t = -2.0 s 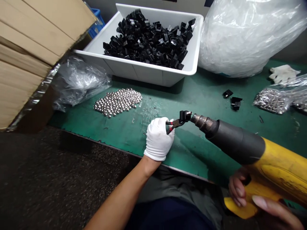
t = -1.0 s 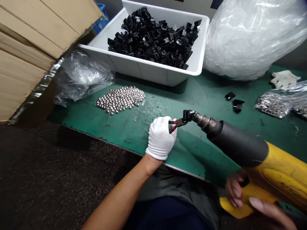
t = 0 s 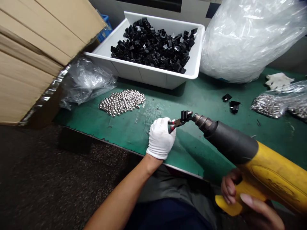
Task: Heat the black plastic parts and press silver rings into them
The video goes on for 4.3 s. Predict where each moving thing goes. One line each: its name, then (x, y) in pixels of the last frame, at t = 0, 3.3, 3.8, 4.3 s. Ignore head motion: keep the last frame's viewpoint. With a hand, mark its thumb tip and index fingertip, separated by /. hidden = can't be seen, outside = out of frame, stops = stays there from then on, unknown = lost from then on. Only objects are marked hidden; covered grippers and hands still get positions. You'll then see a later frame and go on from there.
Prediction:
red-handled pliers: (174, 124) hidden (171, 173) (172, 173)
black plastic part: (186, 116) hidden (179, 163) (180, 165)
metal hex key: hidden hidden (207, 149) (200, 147)
silver ring insert: (190, 113) hidden (181, 160) (182, 162)

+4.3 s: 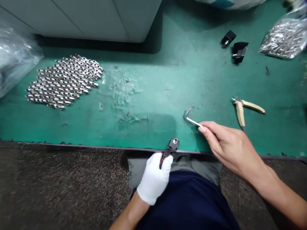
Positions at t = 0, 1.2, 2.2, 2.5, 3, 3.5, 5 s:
metal hex key: (193, 121) (190, 138) (188, 141) (187, 143) (187, 144) (185, 144) (189, 144)
right hand: (203, 132)/(199, 127) (199, 152)/(196, 157) (196, 154)/(188, 159) (194, 157)/(187, 161) (192, 158)/(183, 159) (190, 158)/(181, 160) (196, 156)/(193, 164)

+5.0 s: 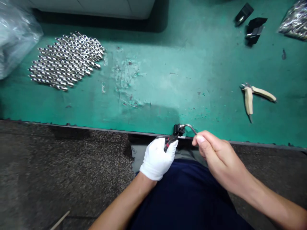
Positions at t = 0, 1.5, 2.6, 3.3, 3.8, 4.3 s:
red-handled pliers: (170, 141) (168, 142) hidden (133, 149) (80, 116) outside
black plastic part: (179, 130) (177, 132) hidden (136, 136) (85, 92) hidden
metal hex key: (192, 128) (193, 126) (80, 81) (60, 75) (160, 88) hidden
right hand: (198, 140)/(195, 149) (200, 130)/(206, 137) (84, 84)/(89, 92) (61, 80)/(84, 93) (164, 101)/(164, 101) unknown

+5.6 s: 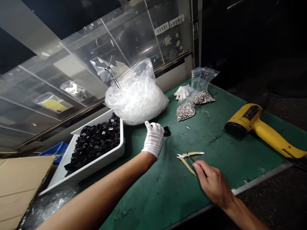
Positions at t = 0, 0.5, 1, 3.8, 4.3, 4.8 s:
yellow heat gun: (254, 123) (254, 123) (254, 123) (194, 172) (191, 171) (187, 176)
red-handled pliers: hidden (158, 132) (167, 186) (128, 205) (115, 216) (110, 223)
black plastic part: (167, 133) (165, 131) (179, 169) (137, 188) (126, 198) (123, 213)
metal hex key: (191, 160) (193, 159) (181, 155) (201, 151) stops
left hand: (160, 133)/(162, 128) (156, 134)/(156, 135) (174, 186)/(171, 198) (126, 208)/(126, 208) (122, 210)/(120, 219) (121, 216)/(122, 219)
right hand: (197, 167)/(193, 168) (197, 166)/(194, 168) (179, 179)/(180, 161) (190, 216)/(184, 208) (190, 208)/(181, 202) (190, 203)/(181, 202)

